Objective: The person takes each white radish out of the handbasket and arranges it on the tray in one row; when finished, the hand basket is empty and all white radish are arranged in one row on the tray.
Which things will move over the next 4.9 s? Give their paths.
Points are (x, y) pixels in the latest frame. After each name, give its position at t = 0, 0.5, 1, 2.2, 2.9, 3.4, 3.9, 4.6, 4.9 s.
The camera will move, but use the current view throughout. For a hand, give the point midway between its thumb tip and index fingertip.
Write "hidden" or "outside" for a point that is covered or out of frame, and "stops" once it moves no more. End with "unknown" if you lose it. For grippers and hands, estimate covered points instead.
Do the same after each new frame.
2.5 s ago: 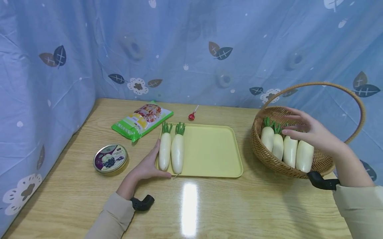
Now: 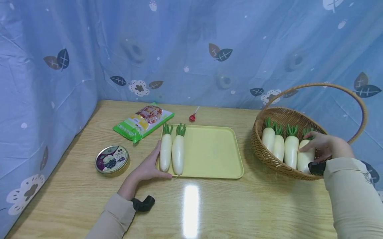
white radish with green top: (305, 155) (306, 154) hidden (293, 137) (282, 137) (271, 140) (257, 143) (242, 146) (235, 147)

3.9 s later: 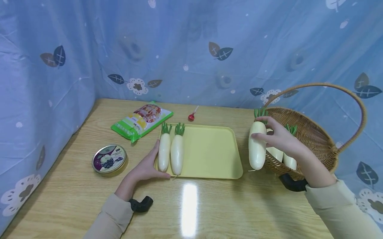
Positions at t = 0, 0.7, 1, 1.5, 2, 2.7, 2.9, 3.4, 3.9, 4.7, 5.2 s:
white radish with green top: (257, 144) (242, 147) (234, 148) (226, 150) (218, 152) (208, 154) (205, 155) (198, 157) (194, 157) (190, 155) (191, 155)
right hand: (256, 126) (240, 128) (232, 130) (224, 134) (216, 137) (207, 139) (203, 141) (196, 143) (192, 144) (187, 142) (188, 142)

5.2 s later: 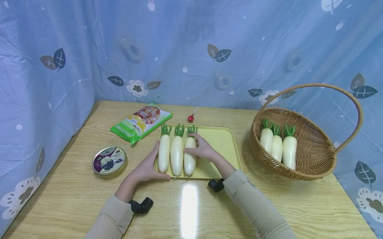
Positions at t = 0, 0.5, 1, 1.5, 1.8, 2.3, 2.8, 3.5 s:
right hand: (188, 143) (189, 141) (194, 136) (203, 131) (209, 127) (223, 121) (238, 118) (262, 116)

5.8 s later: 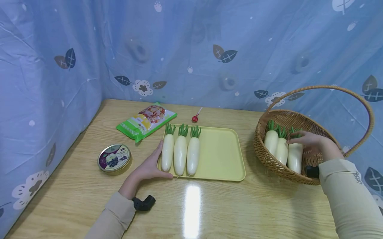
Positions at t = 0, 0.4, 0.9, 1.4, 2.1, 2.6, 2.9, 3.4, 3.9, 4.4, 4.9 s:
white radish with green top: (295, 157) (295, 156) (296, 156) (298, 151) (296, 145) (296, 141) (296, 140) (291, 140) (283, 141) (273, 144) (267, 146)
right hand: (293, 138) (292, 143) (292, 145) (293, 141) (292, 132) (293, 127) (292, 126) (288, 125) (279, 126) (268, 130) (261, 131)

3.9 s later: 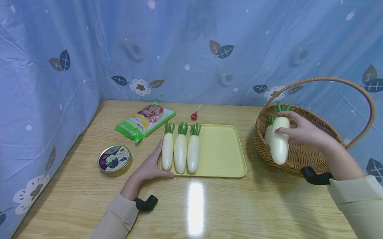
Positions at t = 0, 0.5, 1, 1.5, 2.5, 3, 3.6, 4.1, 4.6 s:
white radish with green top: (280, 139) (270, 144) (262, 146) (249, 147) (222, 152) (214, 154) (208, 155) stops
right hand: (278, 121) (268, 126) (261, 127) (247, 128) (219, 137) (211, 140) (207, 141) stops

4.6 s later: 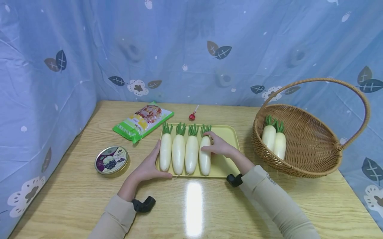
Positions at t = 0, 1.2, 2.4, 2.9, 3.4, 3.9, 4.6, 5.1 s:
right hand: (203, 142) (205, 140) (227, 128) (242, 121) (258, 117) (272, 114) (283, 115) (283, 123)

